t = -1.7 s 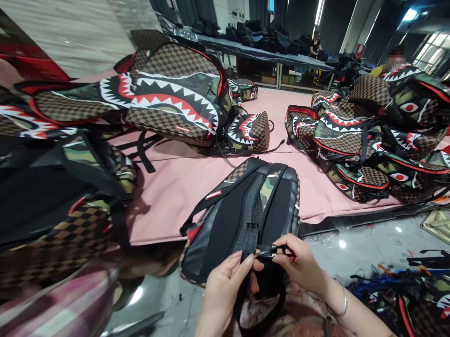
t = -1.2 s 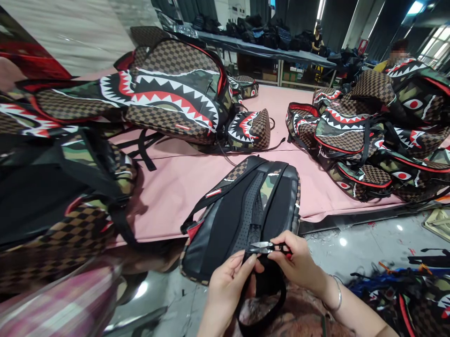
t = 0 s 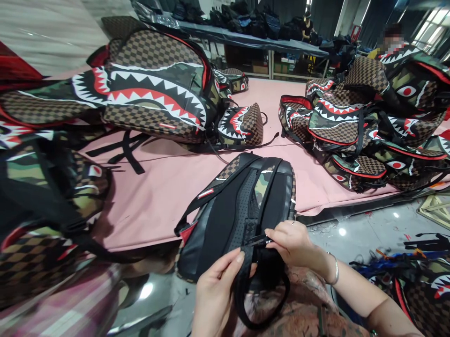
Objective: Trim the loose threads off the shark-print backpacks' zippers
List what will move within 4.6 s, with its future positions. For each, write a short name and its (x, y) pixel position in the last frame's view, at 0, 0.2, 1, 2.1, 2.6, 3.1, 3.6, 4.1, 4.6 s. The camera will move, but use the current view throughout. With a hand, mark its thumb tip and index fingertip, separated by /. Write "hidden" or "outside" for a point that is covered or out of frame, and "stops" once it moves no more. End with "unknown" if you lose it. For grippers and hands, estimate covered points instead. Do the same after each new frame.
small black thread snips with red ribbon: (263, 240) (262, 241) (290, 216) (290, 243) (284, 240) (303, 220) (283, 240) (278, 242) (293, 230)
left hand: (246, 256)/(242, 250) (246, 258)/(243, 252) (145, 277)/(160, 309) (256, 236)/(249, 247) (253, 236)/(248, 245) (252, 238)/(251, 245) (260, 243)/(257, 243) (263, 242)/(264, 240) (265, 236)/(258, 239)
right hand: (266, 245)/(264, 236) (266, 245)/(264, 237) (289, 220)/(287, 219) (285, 246)/(282, 241) (272, 248)/(272, 240) (287, 227)/(290, 236) (284, 245)/(283, 238) (281, 246)/(279, 238) (286, 237)/(287, 233)

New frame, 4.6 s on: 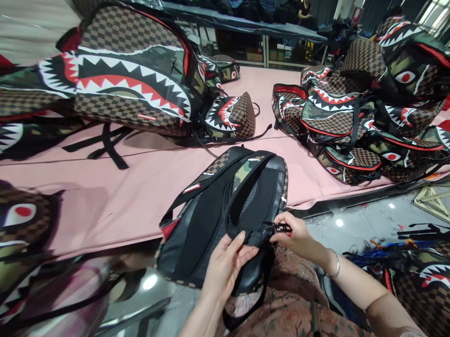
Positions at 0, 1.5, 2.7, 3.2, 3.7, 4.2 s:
small black thread snips with red ribbon: (278, 227) (288, 220) (268, 220) (275, 238) (275, 229) (263, 232)
checkered shark-print backpack: (225, 220) (223, 220) (221, 223) (219, 225) (219, 225) (215, 226)
left hand: (249, 234)/(242, 237) (262, 233)/(257, 232) (244, 235)/(246, 236) (240, 236)/(243, 237) (233, 234)/(238, 233) (157, 262)/(189, 286)
right hand: (270, 235)/(273, 230) (276, 227)/(278, 229) (259, 228)/(261, 237) (267, 244)/(272, 242) (268, 230)/(270, 234) (252, 248)/(252, 243)

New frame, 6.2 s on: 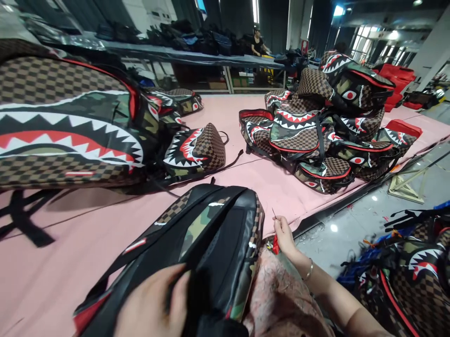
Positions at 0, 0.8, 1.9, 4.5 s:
small black thread snips with red ribbon: (276, 221) (266, 212) (262, 211) (198, 272)
checkered shark-print backpack: (186, 262) (206, 234) (199, 240) (94, 237)
left hand: (188, 280)/(183, 268) (254, 199)/(254, 202) (249, 209)/(248, 212) unknown
right hand: (276, 222)/(273, 220) (266, 216)/(265, 214) (266, 215)/(264, 213) (205, 260)/(180, 246)

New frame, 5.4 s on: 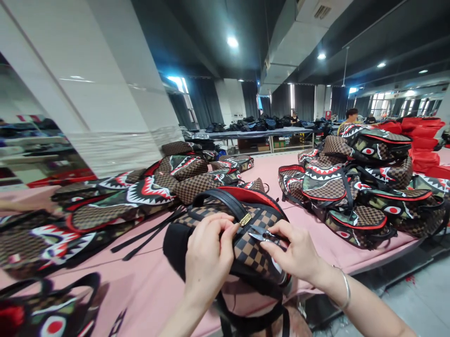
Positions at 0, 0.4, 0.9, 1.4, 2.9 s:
small black thread snips with red ribbon: (269, 237) (261, 239) (263, 262) (297, 195) (254, 280)
checkered shark-print backpack: (232, 243) (225, 248) (227, 256) (254, 239) (278, 272)
left hand: (231, 225)/(233, 235) (233, 226)/(234, 235) (149, 221)/(175, 218) (233, 262)/(230, 246) outside
right hand: (265, 245)/(266, 237) (260, 244)/(260, 241) (258, 266)/(261, 236) (294, 196)/(291, 193) (247, 285)/(247, 278)

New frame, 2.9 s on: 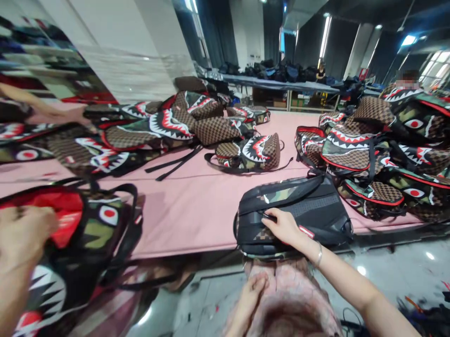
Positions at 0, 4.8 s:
checkered shark-print backpack: (292, 217) (227, 116)
right hand: (264, 220)/(263, 215) (334, 164)/(335, 158)

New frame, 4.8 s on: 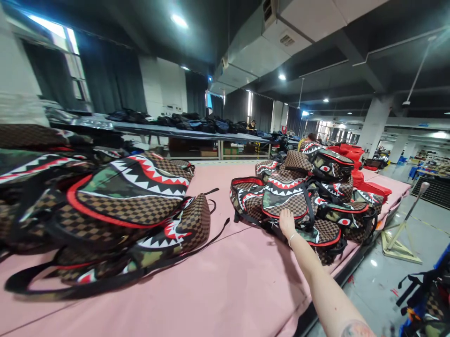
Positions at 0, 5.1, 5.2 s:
checkered shark-print backpack: (287, 198) outside outside
right hand: (282, 219)/(282, 212) outside outside

